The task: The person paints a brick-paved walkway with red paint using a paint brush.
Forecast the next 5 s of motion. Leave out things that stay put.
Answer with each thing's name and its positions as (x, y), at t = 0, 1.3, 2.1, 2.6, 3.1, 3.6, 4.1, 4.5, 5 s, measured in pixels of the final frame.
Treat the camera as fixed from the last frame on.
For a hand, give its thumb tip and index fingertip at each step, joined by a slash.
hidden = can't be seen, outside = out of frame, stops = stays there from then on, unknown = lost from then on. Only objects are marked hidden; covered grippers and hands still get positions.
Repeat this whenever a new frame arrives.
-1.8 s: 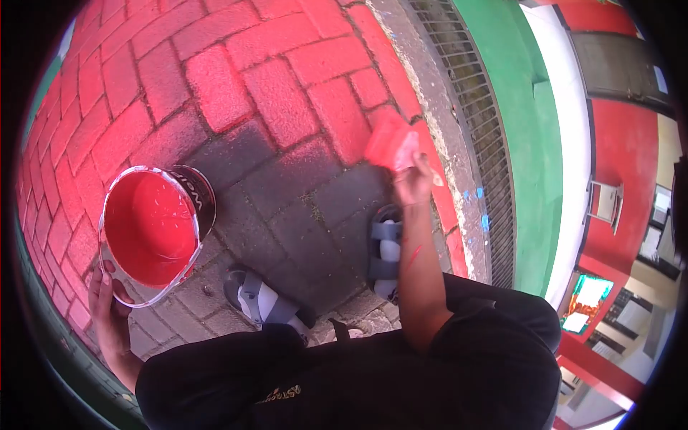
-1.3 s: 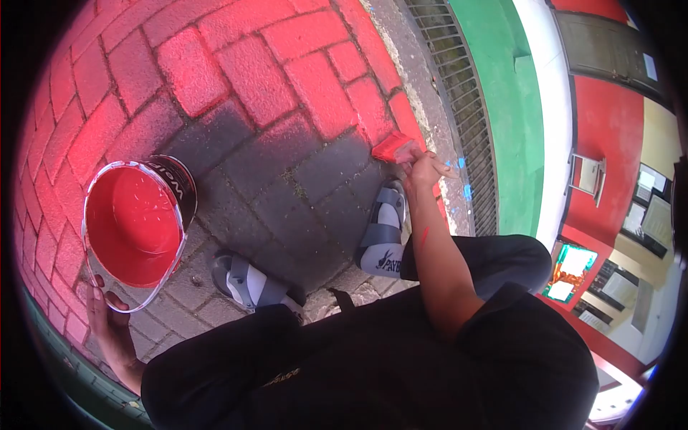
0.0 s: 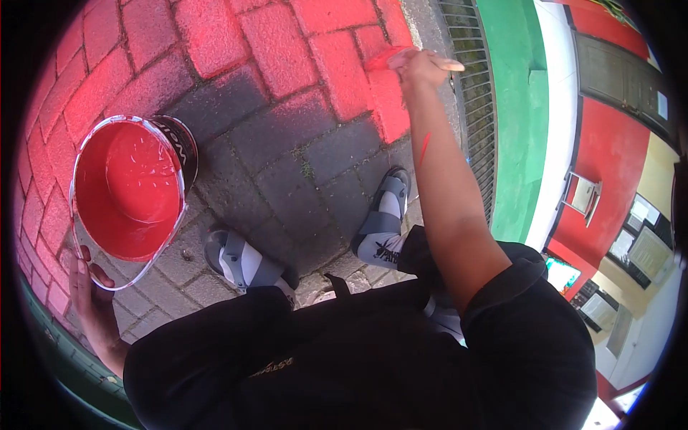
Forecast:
wide paint brush with wooden handle: (400, 60) (413, 64) (408, 46) (379, 31) (419, 134) (385, 84) (398, 94) (397, 85) (311, 57)
right hand: (413, 61)/(418, 64) (413, 63)/(423, 73) (411, 49)/(419, 52) (381, 26)/(388, 29) (419, 134)/(433, 140) (389, 91)/(395, 99) (385, 101)/(387, 106) (405, 77)/(396, 86) (310, 55)/(308, 61)

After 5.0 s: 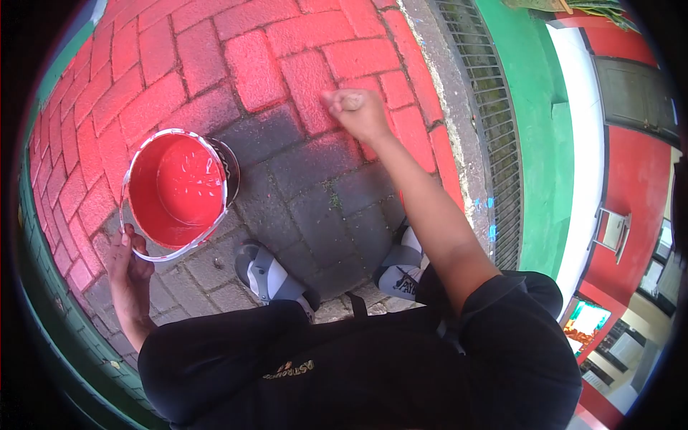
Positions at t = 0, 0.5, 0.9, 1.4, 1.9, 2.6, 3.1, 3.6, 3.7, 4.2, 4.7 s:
red paint bucket with white handle: (181, 188) (176, 191) (165, 195) (139, 229) (145, 284) (154, 285) (148, 280) (169, 253) (171, 252) (190, 251) (191, 252)
wide paint brush with wooden handle: (338, 100) (288, 165) (313, 166) (295, 150) (270, 143) (138, 292) (155, 237) (219, 115) (187, 120) (171, 131) (210, 102)
left hand: (123, 236)/(130, 224) (126, 239)/(138, 231) (123, 259)/(135, 225) (112, 295)/(111, 238) (125, 334)/(115, 295) (140, 329)/(147, 327) (124, 331)/(139, 330) (145, 302)/(153, 299) (145, 300)/(153, 297) (148, 286)/(157, 284) (150, 283)/(158, 280)
right hand: (337, 98)/(335, 104) (291, 162)/(298, 167) (319, 172)/(320, 179) (297, 148)/(311, 147) (275, 133)/(287, 127) (142, 282)/(142, 285) (157, 212)/(161, 198) (224, 113)/(232, 102) (191, 116)/(197, 106) (163, 129)/(166, 122) (206, 86)/(209, 88)

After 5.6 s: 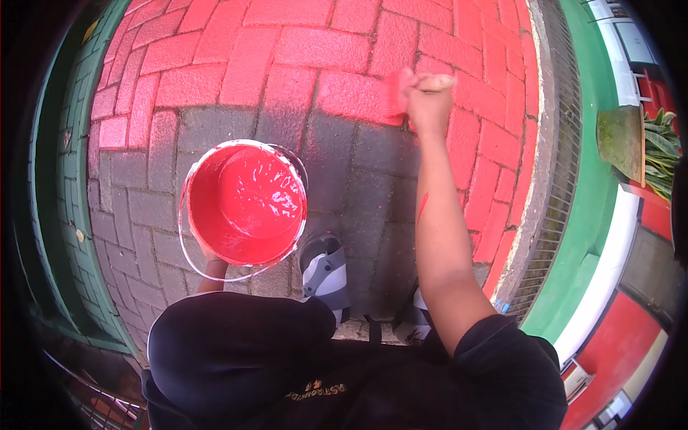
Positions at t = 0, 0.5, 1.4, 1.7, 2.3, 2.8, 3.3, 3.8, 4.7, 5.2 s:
red paint bucket with white handle: (246, 202) (245, 205) (250, 205) (253, 206) (243, 198) (278, 210) (267, 212) (258, 209) (274, 214) (296, 215)
wide paint brush with wooden handle: (406, 90) (410, 90) (419, 75) (320, 58) (355, 95) (335, 134) (316, 111) (330, 115) (445, 132) (432, 164)
left hand: (203, 182)/(210, 186) (208, 187)/(215, 191) (202, 193)/(212, 197) (184, 195)/(195, 197) (162, 217)/(180, 216) (187, 244)/(204, 233) (203, 306)/(215, 252) (192, 291)/(217, 241) (200, 275)/(225, 244) (202, 263)/(222, 232)
right hand: (411, 77)/(416, 87) (417, 84)/(423, 89) (415, 74)/(420, 74) (331, 64)/(338, 60) (369, 89)/(374, 90) (342, 135)/(343, 135) (321, 111)/(318, 112) (339, 99)/(343, 103) (450, 123)/(444, 130) (441, 152)/(436, 158)

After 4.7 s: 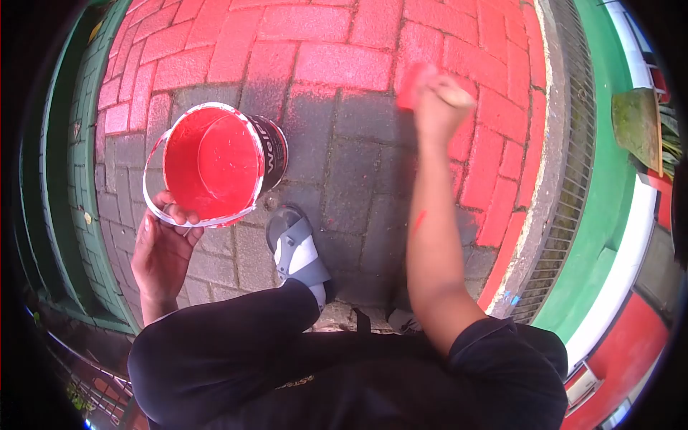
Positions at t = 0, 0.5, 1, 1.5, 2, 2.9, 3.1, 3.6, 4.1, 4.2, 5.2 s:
red paint bucket with white handle: (219, 163) (238, 163) (234, 164) (250, 162) (251, 161) (232, 162) (233, 161) (235, 162) (228, 177) (228, 174) (217, 173)
wide paint brush with wooden handle: (425, 87) (411, 121) (390, 117) (342, 101) (378, 120) (393, 146) (428, 102) (404, 156) (389, 152) (390, 115) (344, 127)
left hand: (143, 217)/(171, 191) (146, 206)/(169, 179) (144, 205)/(166, 180) (144, 192)/(168, 168) (142, 180)/(169, 157) (136, 189)/(159, 175) (137, 190)/(160, 175) (137, 191)/(158, 170) (141, 198)/(166, 175) (140, 197)/(165, 174) (137, 190)/(162, 173)
right hand: (428, 76)/(424, 86) (420, 107)/(416, 115) (400, 105)/(397, 117) (343, 98)/(345, 110) (359, 122)/(364, 124) (409, 151)/(415, 157) (427, 111)/(429, 117) (421, 167)/(424, 167) (396, 143)/(412, 144) (398, 119)/(417, 121) (352, 125)/(362, 128)

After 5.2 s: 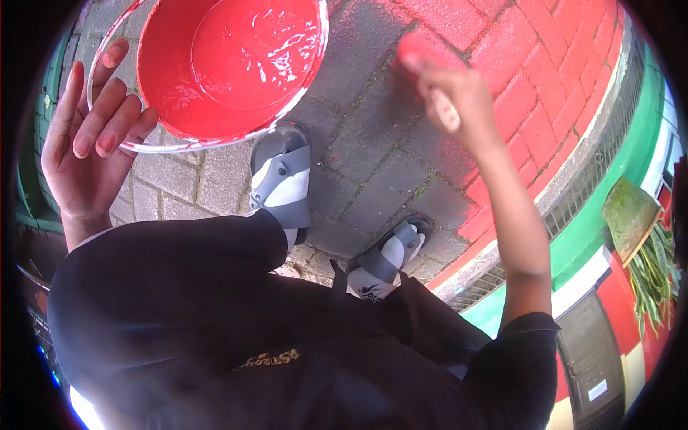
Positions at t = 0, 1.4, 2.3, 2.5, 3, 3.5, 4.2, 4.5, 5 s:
red paint bucket with white handle: (231, 59) (256, 46) (274, 57) (280, 59) (288, 62) (273, 96) (204, 191) (182, 195) (151, 161)
wide paint brush with wooden handle: (424, 71) (448, 78) (496, 187) (435, 137) (530, 260) (519, 351) outside outside (169, 164)
left hand: (83, 72)/(134, 40) (84, 63)/(128, 32) (92, 60)/(158, 25) (92, 50)/(160, 15) (128, 5)/(181, 12) unknown
right hand: (435, 75)/(446, 85) (466, 85)/(460, 92) (501, 185)/(493, 187) (445, 149)/(442, 152) (535, 262)/(533, 266) (569, 344)/(562, 348) outside outside (182, 179)/(182, 198)

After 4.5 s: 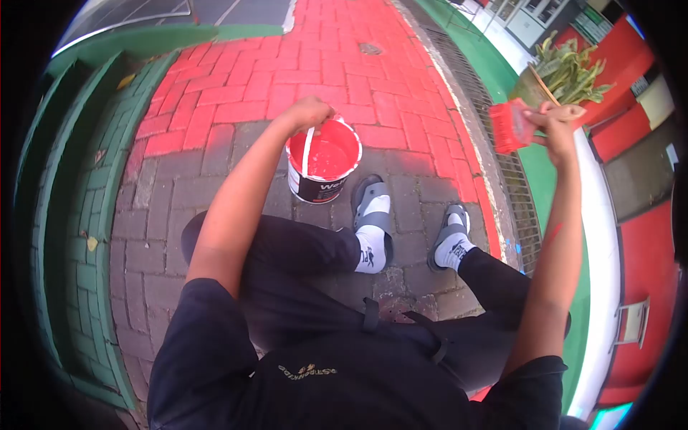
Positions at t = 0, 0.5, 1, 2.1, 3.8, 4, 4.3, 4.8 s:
red paint bucket with white handle: (323, 159) (313, 137) (312, 130) (264, 107) (242, 134) (241, 136) (242, 135) (237, 141)
wide paint brush with wooden handle: (521, 123) (328, 125) (336, 131) (378, 128) (421, 129) (376, 124) (370, 125) (332, 120)
left hand: (332, 114)/(324, 121) (307, 108)/(305, 118) (311, 106)/(311, 110) (232, 80)/(236, 74) (213, 98)/(202, 102) (212, 98)/(204, 101) (213, 99)/(202, 100) (203, 109)/(199, 104)
right hand: (529, 113)/(542, 112) (333, 128)/(337, 127) (340, 133)/(346, 133) (385, 122)/(389, 123) (416, 124)/(421, 125) (379, 120)/(380, 124) (374, 121)/(378, 123) (333, 115)/(339, 117)

